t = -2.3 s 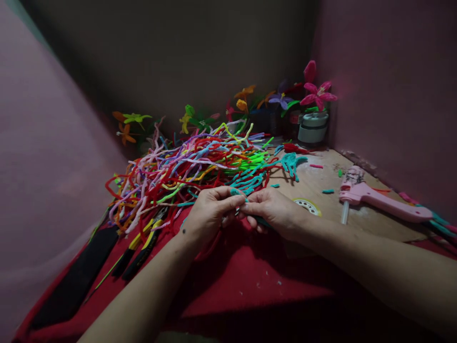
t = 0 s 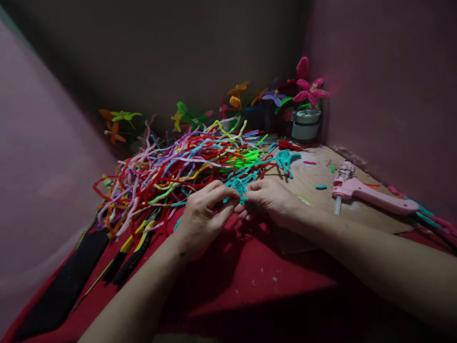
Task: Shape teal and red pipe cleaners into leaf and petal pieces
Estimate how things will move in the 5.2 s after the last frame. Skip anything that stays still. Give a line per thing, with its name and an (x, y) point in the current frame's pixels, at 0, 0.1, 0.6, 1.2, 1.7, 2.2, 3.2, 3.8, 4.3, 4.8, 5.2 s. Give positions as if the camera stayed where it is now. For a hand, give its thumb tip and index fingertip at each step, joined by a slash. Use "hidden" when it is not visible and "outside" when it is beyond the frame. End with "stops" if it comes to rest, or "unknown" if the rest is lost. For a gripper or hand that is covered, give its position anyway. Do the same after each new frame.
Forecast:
left hand: (237, 202)/(241, 203) (236, 202)/(240, 203) (239, 208)/(244, 209) (237, 202)/(238, 201) (230, 202)/(237, 200) (231, 205)/(235, 205) (232, 199)/(233, 200) (233, 207)/(231, 212) (234, 199)/(232, 184) (243, 206)/(236, 202) (246, 206)/(237, 204)
right hand: (243, 204)/(245, 202) (244, 206)/(247, 201) (246, 204)/(245, 198) (240, 203)/(240, 205) (238, 204)/(238, 207) (239, 209)/(240, 210) (240, 206)/(246, 202) (246, 207)/(244, 208) (243, 200)/(243, 197) (240, 200)/(239, 202) (236, 200)/(236, 207)

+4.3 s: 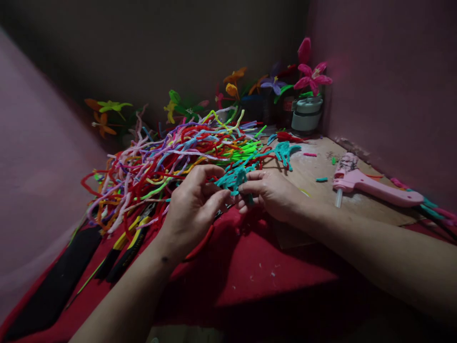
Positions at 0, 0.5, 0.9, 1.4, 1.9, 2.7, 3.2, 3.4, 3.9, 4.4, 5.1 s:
left hand: (230, 194)/(228, 177) (240, 200)/(232, 196) (242, 200)/(234, 199) (240, 201)/(238, 182) (244, 202)/(243, 200) (240, 196)/(239, 202) (235, 190)/(229, 191) (235, 191)/(231, 193) (237, 192)/(234, 191) stops
right hand: (240, 194)/(240, 191) (237, 194)/(235, 196) (232, 194)/(233, 201) (237, 187)/(240, 190) (237, 184)/(251, 190) (240, 174)/(244, 187) (234, 189)/(241, 191) (236, 180)/(242, 182) (236, 183)/(242, 189) (237, 182)/(242, 188) (236, 184)/(245, 190)

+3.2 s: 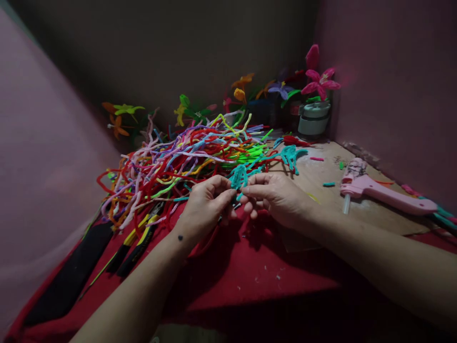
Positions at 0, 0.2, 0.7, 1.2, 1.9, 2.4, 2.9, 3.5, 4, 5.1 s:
left hand: (242, 191)/(237, 192) (243, 193)/(238, 194) (244, 194)/(241, 192) (247, 195)/(244, 192) (246, 194)/(244, 191) (247, 197)/(246, 198) stops
right hand: (242, 190)/(248, 192) (244, 182)/(250, 184) (244, 184)/(249, 190) (245, 184)/(250, 189) (244, 186)/(252, 192) (249, 174)/(252, 182) (244, 188)/(250, 192) (251, 191)/(254, 194) (251, 196)/(254, 199) (247, 180)/(253, 186)

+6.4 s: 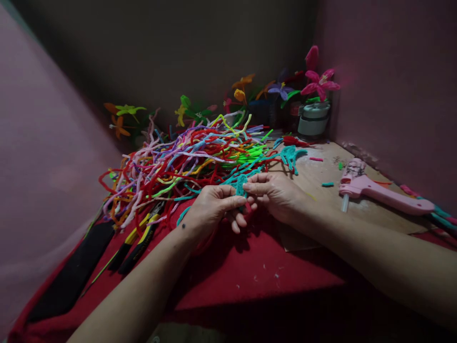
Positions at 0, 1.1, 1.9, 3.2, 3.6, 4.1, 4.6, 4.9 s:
teal pipe cleaner leaf: (241, 188) (245, 187) (244, 189) (244, 187) (239, 182) (242, 178) (242, 184) (237, 199)
left hand: (249, 199)/(246, 205) (244, 191)/(244, 194) (248, 197)/(246, 205) (246, 196)/(241, 204) (240, 191)/(241, 201) (239, 188)/(241, 199) (237, 182)/(235, 180) (237, 187)/(240, 193)
right hand: (241, 186)/(249, 187) (241, 186)/(249, 189) (246, 173)/(254, 189) (243, 176)/(257, 191) (239, 185)/(243, 190) (240, 188)/(244, 194) (239, 189)/(248, 196) (231, 202)/(241, 210)

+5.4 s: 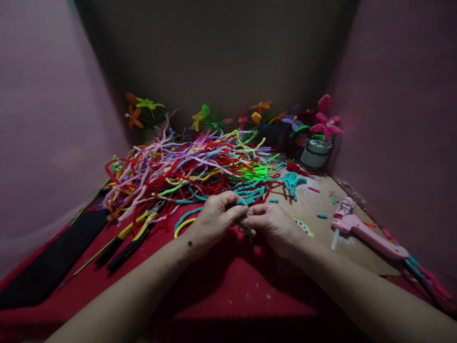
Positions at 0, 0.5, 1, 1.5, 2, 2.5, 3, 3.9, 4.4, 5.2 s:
teal pipe cleaner leaf: (245, 214) (243, 213) (243, 217) (243, 213) (246, 213) (242, 219) (252, 202) (261, 198) (274, 188) (269, 188)
scissors with red and yellow handles: (185, 225) (185, 225) (185, 225) (185, 225) (185, 225) (185, 225) (185, 225) (185, 225) (185, 225) (211, 226)
left hand: (246, 208)/(247, 214) (242, 210)/(242, 215) (245, 203)/(244, 211) (241, 195)/(239, 208) (245, 200)/(244, 202) (241, 203)/(239, 210) (249, 207)/(245, 216) (261, 212)/(253, 224) (264, 229)/(255, 238) (201, 235)/(205, 230)
right hand: (241, 222)/(246, 227) (240, 221)/(242, 225) (240, 226)/(241, 227) (240, 219)/(245, 229) (244, 220)/(248, 228) (241, 225)/(243, 233) (248, 207)/(250, 207) (254, 198)/(258, 203) (266, 186)/(275, 196) (264, 190)/(271, 192)

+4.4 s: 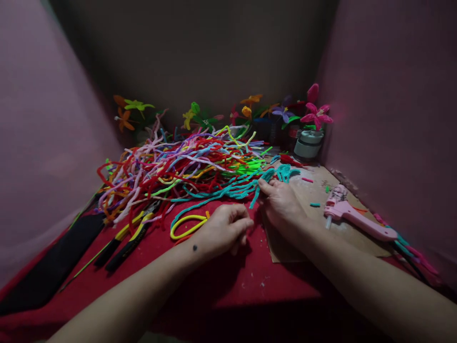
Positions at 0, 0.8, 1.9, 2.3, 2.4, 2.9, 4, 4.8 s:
teal pipe cleaner leaf: (264, 181) (259, 181) (250, 187) (246, 192) (246, 192) (244, 193) (234, 204) (233, 209)
scissors with red and yellow handles: (200, 223) (207, 221) (227, 209) (224, 215) (223, 216) (212, 215) (186, 219) (186, 219)
left hand: (254, 221)/(246, 230) (195, 231)/(199, 227) (226, 211)/(236, 196) (222, 216)/(230, 204) (219, 217)/(226, 209) (212, 217)/(208, 215) (235, 209)/(229, 220) (239, 212)/(232, 220)
right hand: (255, 179)/(265, 188) (255, 183)/(261, 185) (249, 193)/(252, 193) (244, 199)/(244, 198) (243, 200)/(244, 199) (242, 196)/(246, 198) (238, 201)/(238, 212) (237, 197)/(239, 210)

